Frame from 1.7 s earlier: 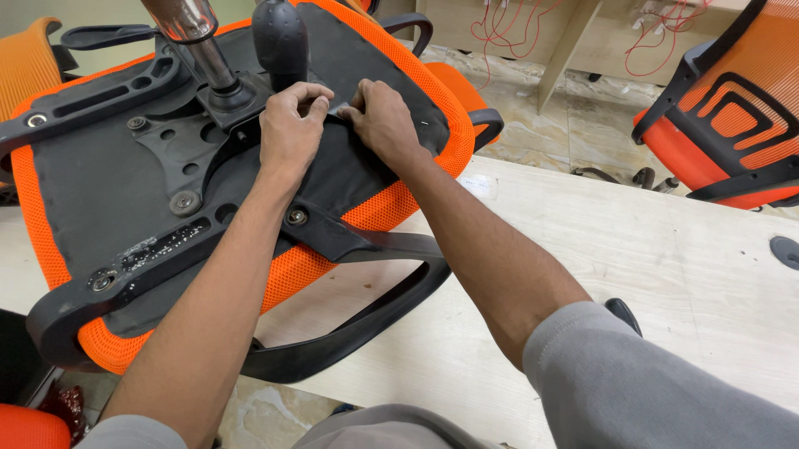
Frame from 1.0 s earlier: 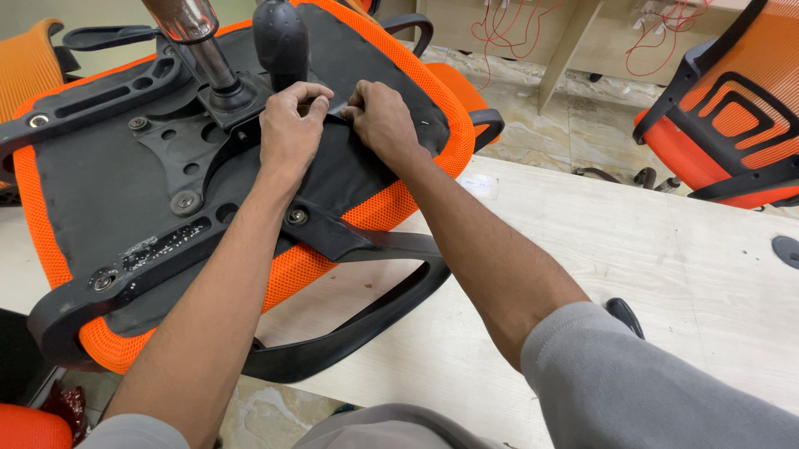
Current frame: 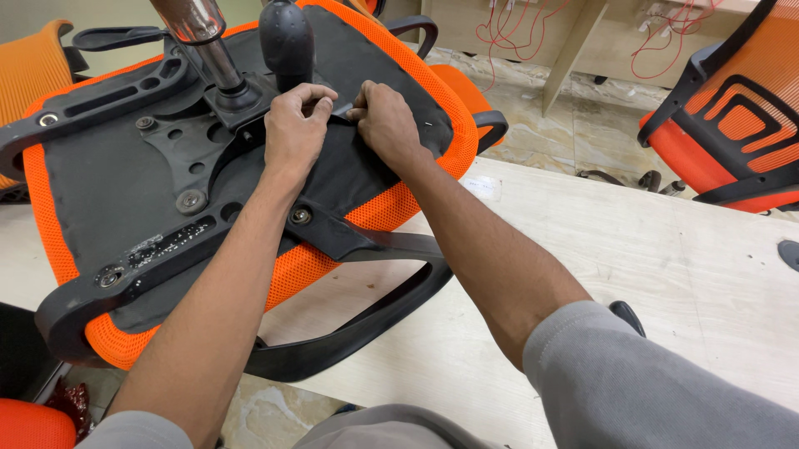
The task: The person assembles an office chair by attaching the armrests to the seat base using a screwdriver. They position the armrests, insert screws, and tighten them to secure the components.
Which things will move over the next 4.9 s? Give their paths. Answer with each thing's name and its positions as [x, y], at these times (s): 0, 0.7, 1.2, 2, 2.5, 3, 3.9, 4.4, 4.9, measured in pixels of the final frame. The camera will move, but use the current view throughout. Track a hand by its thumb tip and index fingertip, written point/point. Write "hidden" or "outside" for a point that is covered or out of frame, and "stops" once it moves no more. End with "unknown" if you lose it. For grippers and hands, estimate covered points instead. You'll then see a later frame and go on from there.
black-handled screwdriver: [628, 318] [628, 318] [628, 318] [628, 318] [649, 350] [649, 356] [395, 46] [370, 30] [364, 25]
left hand: [329, 100]/[334, 97] [327, 99]/[332, 97] [328, 99]/[333, 96] [502, 184]/[513, 178] [567, 325]/[563, 324] [568, 303]/[566, 307] [339, 105]/[332, 114] [331, 110]/[327, 103] [335, 103]/[345, 91]
right hand: [353, 112]/[362, 110] [350, 111]/[358, 110] [359, 112]/[360, 109] [482, 207]/[486, 196] [615, 355]/[650, 341] [627, 352]/[646, 354] [408, 39]/[394, 47] [384, 31]/[369, 32] [364, 30]/[350, 31]

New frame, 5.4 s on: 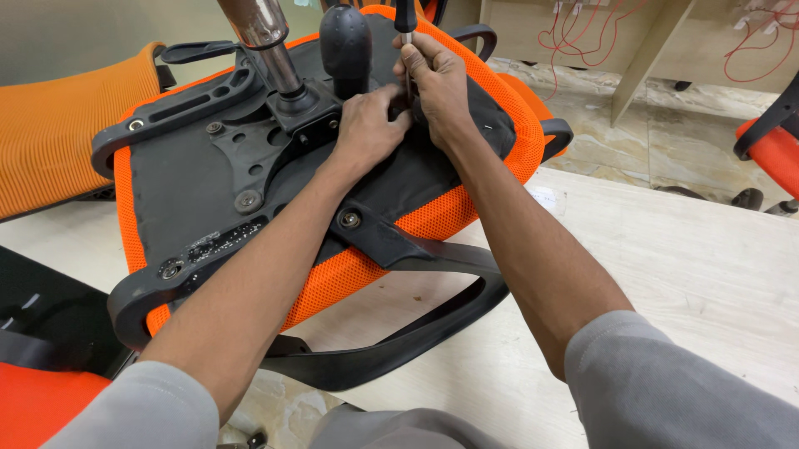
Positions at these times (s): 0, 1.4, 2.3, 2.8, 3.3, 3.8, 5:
black-handled screwdriver: [406, 35] [397, 13] [394, 16] [389, 38] [387, 11] [398, 11] [391, 33]
left hand: [403, 113]/[403, 99] [417, 101]/[405, 108] [404, 97]/[400, 103] [415, 99]/[408, 104] [404, 100]/[402, 106] [411, 103]/[408, 104] [412, 99]/[408, 101]
right hand: [405, 47]/[393, 45] [389, 16]/[387, 16] [389, 17]/[395, 1] [405, 7]/[379, 25] [388, 15]/[380, 8] [397, 14]/[385, 23] [404, 4]/[377, 12]

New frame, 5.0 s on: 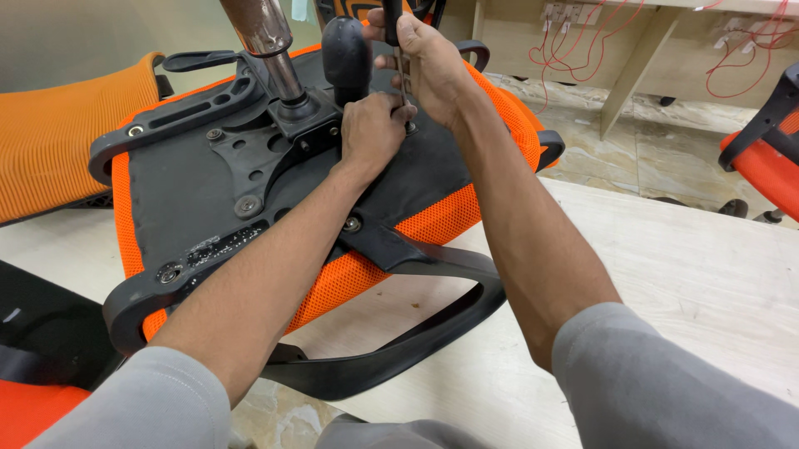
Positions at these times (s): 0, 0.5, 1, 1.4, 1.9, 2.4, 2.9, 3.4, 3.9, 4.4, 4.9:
black-handled screwdriver: [396, 45] [389, 16] [393, 47] [391, 15] [396, 50] [390, 18] [390, 54] [401, 70] [397, 60] [403, 63] [403, 67]
right hand: [404, 18]/[377, 26] [393, 20]/[375, 31] [398, 13]/[374, 25] [395, 20]/[379, 26] [396, 11]/[373, 23] [390, 15]/[379, 33] [379, 16]/[373, 29] [367, 1]/[387, 29] [357, 2]/[373, 24] outside/[388, 24] outside/[393, 27]

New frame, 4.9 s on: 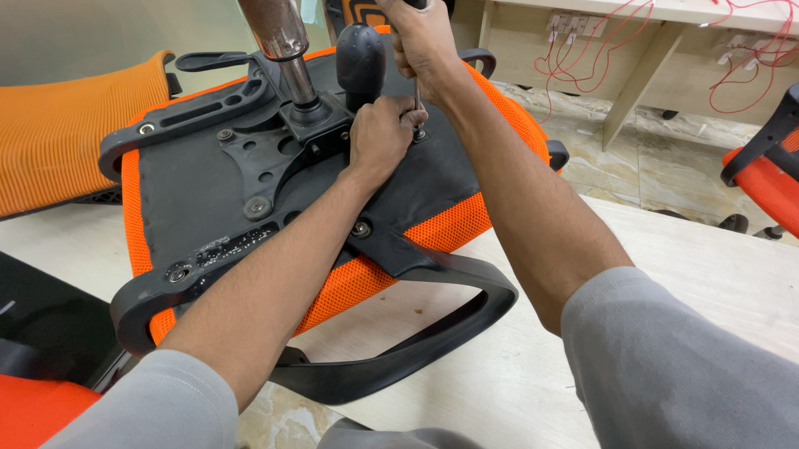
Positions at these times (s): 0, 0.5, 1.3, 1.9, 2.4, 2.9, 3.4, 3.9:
black-handled screwdriver: [416, 71] [413, 22] [416, 12] [409, 57] outside [412, 51] [413, 65] [416, 69]
right hand: outside/[408, 31] outside/[396, 25] outside/[399, 17] outside/[400, 15] outside [383, 30]/[373, 15] [401, 33]/[396, 24] [402, 42]/[400, 30]

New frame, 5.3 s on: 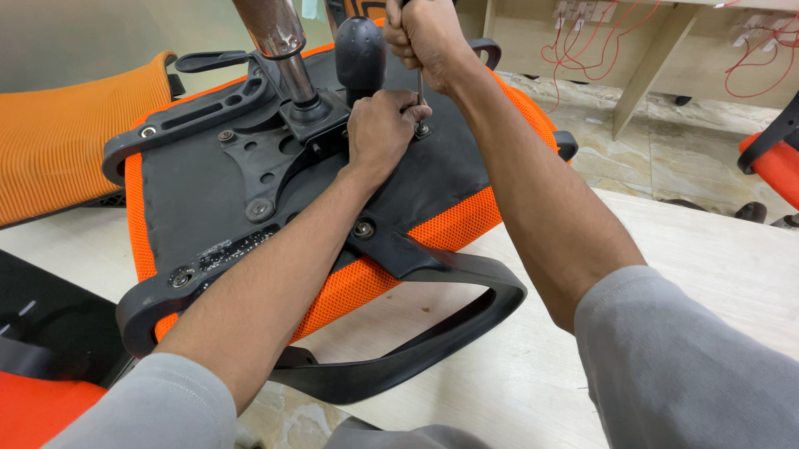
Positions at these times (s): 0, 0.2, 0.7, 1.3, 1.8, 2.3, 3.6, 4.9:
black-handled screwdriver: [419, 67] [419, 67] [418, 11] [487, 52] [613, 198] [700, 448] [779, 409] [779, 409]
left hand: [430, 108]/[423, 111] [429, 107]/[423, 110] [424, 109]/[419, 107] [427, 120]/[427, 118] [539, 187]/[539, 178] [517, 404]/[531, 378] [581, 352]/[586, 330] [387, 358]/[392, 369]
right hand: [402, 27]/[401, 27] [400, 28]/[397, 26] outside/[393, 20] outside [616, 151]/[620, 155] [700, 421]/[721, 410] [620, 359]/[616, 342] [418, 386]/[412, 366]

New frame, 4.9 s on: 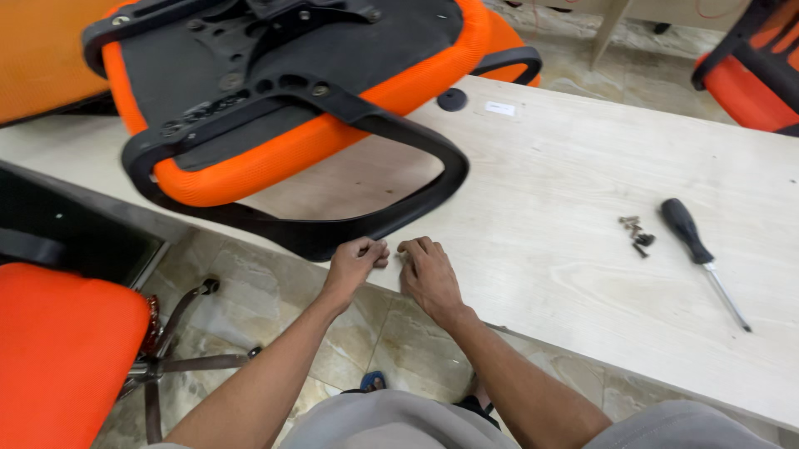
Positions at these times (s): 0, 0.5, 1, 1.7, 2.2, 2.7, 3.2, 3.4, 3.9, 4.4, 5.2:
orange and black chair seat with armrests: [275, 62] [347, 47] [353, 39] [369, 36] [352, 28] [370, 25] [363, 29] [372, 40] [379, 45] [383, 50] [390, 53]
left hand: [381, 242]/[386, 255] [145, 163]/[199, 157] [152, 136]/[200, 133] [253, 162]/[271, 162] [170, 64]/[145, 85] [195, 55]/[176, 59] [188, 71]/[167, 79] [194, 93]/[170, 102] [169, 36]/[195, 54] [186, 56]/[205, 70] [235, 133]/[248, 152]
right hand: [408, 263]/[403, 248] [291, 236]/[293, 214] [309, 227]/[315, 221] [397, 216]/[413, 202] [312, 205]/[340, 176] [324, 191]/[351, 169] [323, 207]/[354, 167] [349, 219]/[371, 180] [410, 187]/[468, 172] [416, 154]/[479, 166] [541, 73]/[543, 68]

